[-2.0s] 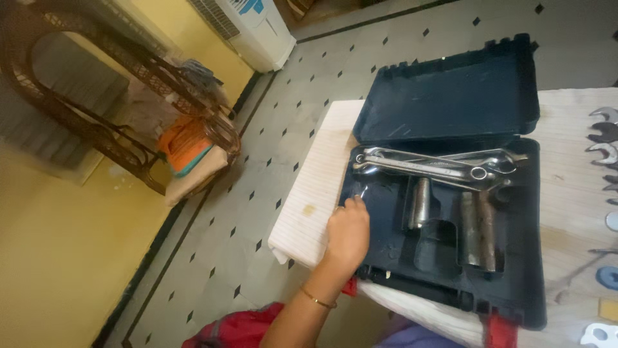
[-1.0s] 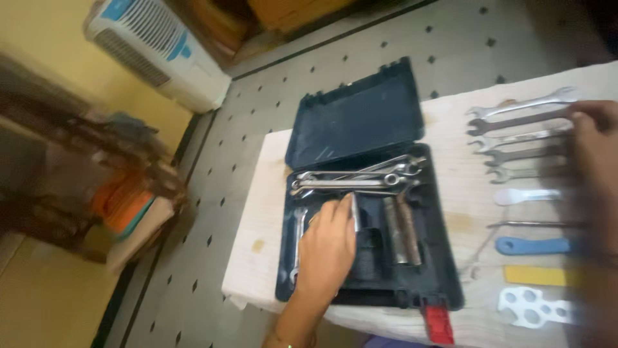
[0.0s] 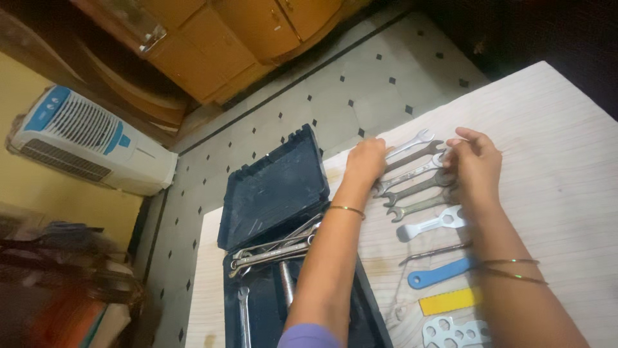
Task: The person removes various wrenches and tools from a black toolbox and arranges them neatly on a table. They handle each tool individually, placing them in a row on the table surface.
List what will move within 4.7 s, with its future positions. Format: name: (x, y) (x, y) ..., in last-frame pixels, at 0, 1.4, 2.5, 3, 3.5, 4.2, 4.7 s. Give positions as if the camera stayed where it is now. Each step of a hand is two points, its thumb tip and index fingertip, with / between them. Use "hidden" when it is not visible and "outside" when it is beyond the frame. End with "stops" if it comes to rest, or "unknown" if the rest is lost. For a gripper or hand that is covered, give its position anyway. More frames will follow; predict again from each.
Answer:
bright silver open-ended wrench: (404, 147) (255, 310) (258, 313) (256, 317) (242, 344) stops
left hand: (385, 154)/(380, 151) (248, 324)/(242, 324) (264, 320)/(254, 320) (265, 321)/(257, 320) (282, 316)/(274, 300) (383, 184)/(389, 170) (385, 176)/(385, 166)

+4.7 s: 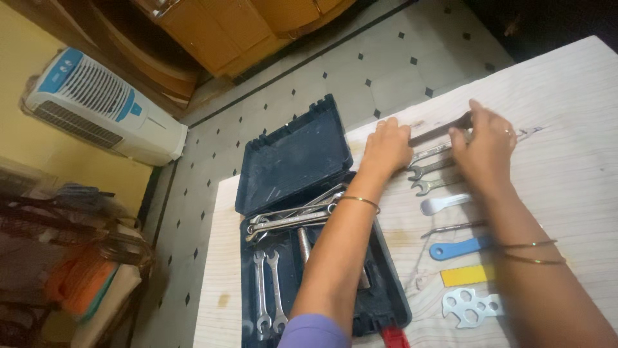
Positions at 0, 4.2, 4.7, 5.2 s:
rusty brown open-ended wrench: (436, 132) (288, 249) (287, 261) (287, 263)
left hand: (403, 145)/(404, 136) (294, 277)/(284, 251) (290, 274)/(282, 257) (287, 274)/(282, 258)
right hand: (452, 132)/(472, 101) (460, 147)/(458, 143) (448, 146)/(444, 147) (446, 144)/(443, 144)

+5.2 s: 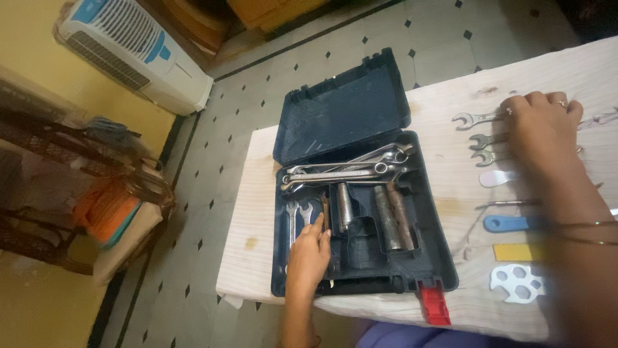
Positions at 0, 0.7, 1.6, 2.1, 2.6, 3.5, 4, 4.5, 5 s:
rusty brown open-ended wrench: (326, 220) hidden (329, 233) stops
shiny steel open-ended wrench: (500, 116) (478, 100) (306, 233) (319, 226) (322, 226) (312, 222) (319, 225) (311, 221) (315, 227)
left hand: (326, 231)/(321, 215) (324, 226)/(321, 202) (308, 246)/(300, 233) (321, 233)/(311, 221) (323, 235)/(316, 224) (310, 233)/(303, 213) (322, 235)/(311, 220) (308, 234)/(301, 216) (314, 234)/(304, 211)
right hand: (515, 118)/(511, 118) (485, 107)/(483, 107) (406, 167)/(401, 149) (411, 159)/(409, 146) (415, 153)/(412, 142) (430, 151)/(425, 142) stops

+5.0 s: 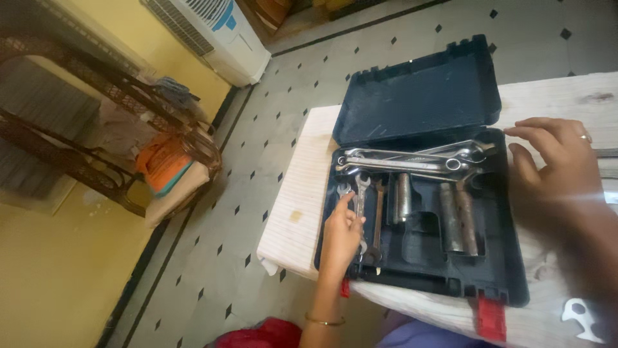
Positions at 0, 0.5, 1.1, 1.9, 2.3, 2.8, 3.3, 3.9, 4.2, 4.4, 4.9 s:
shiny steel open-ended wrench: (360, 213) (368, 217) (367, 216) (357, 217) (373, 208) (382, 214) (380, 212) (378, 208) (377, 208) (379, 209) (388, 199)
dark grey open-ended wrench: (607, 153) (607, 153) (607, 153) (607, 153) (607, 153) (607, 153) (607, 153) (607, 154) (599, 148) (598, 142) (546, 148)
left hand: (360, 219)/(353, 194) (371, 222)/(360, 204) (366, 222)/(362, 208) (358, 226)/(353, 212) (371, 227)/(369, 209) (391, 233)/(374, 205) (386, 233)/(377, 204) (377, 229)/(372, 198) (377, 228)/(371, 198) (376, 227)/(371, 197) (430, 236)/(426, 204)
right hand: (521, 151)/(515, 143) (522, 153)/(516, 144) (525, 151)/(518, 137) (520, 151)/(513, 146) (516, 150)/(510, 141) (519, 156)/(513, 146) (524, 154)/(517, 142) outside (614, 162)/(605, 151) (615, 158)/(611, 141) (548, 145)/(548, 130)

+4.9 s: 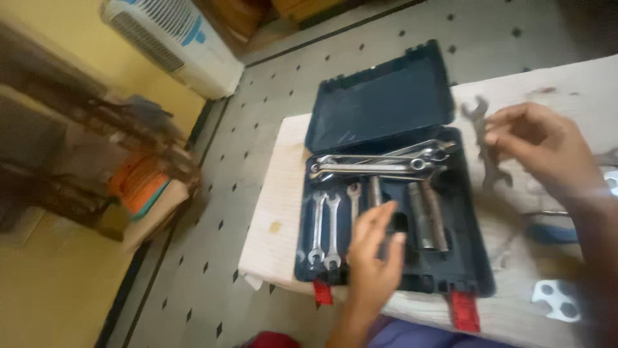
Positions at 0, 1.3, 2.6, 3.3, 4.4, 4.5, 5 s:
shiny steel open-ended wrench: (354, 206) (339, 222) stops
dark grey open-ended wrench: (486, 145) (349, 232) stops
small dull open-ended wrench: (606, 159) (606, 159) (606, 159) (606, 159) (427, 200) (415, 208) (322, 219)
left hand: (397, 237)/(390, 206) (344, 230)/(335, 213) (343, 225)/(338, 208) (337, 220)/(331, 202) (446, 226)/(423, 182) (425, 222)/(410, 187) (326, 224)/(316, 206)
right hand: (492, 141)/(491, 127) (434, 176)/(427, 172) (433, 178)/(428, 177) (558, 161)/(559, 148) (430, 196)/(426, 183) (426, 196)/(421, 184) (468, 149)/(461, 143)

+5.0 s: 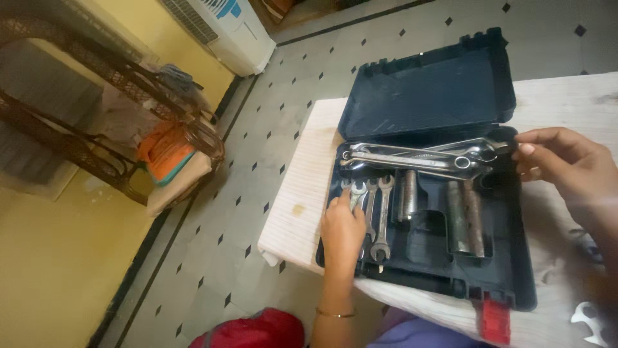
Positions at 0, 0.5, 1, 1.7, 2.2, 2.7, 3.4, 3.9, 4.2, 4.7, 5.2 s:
small dull open-ended wrench: (353, 201) (349, 193) (347, 191) (358, 197) (364, 199) (359, 212) stops
flat silver multi-spanner with spoon end: (608, 200) (608, 200) (608, 200) outside outside (450, 210) (344, 203) (352, 198) (347, 198) stops
left hand: (356, 206)/(347, 187) (359, 207)/(350, 189) (357, 201)/(349, 188) (362, 202)/(354, 186) (368, 197)/(364, 178) (425, 211)/(458, 214) (350, 209)/(339, 193) (347, 207)/(343, 182) (340, 199)/(335, 173) (339, 217)/(339, 203) (461, 220)/(462, 197)
right hand: (528, 148)/(520, 140) (531, 148)/(525, 139) (549, 141)/(545, 135) outside outside (462, 237)/(442, 220) (463, 199)/(462, 184) (469, 197)/(468, 183) (470, 196)/(469, 183) (490, 186)/(481, 170) outside

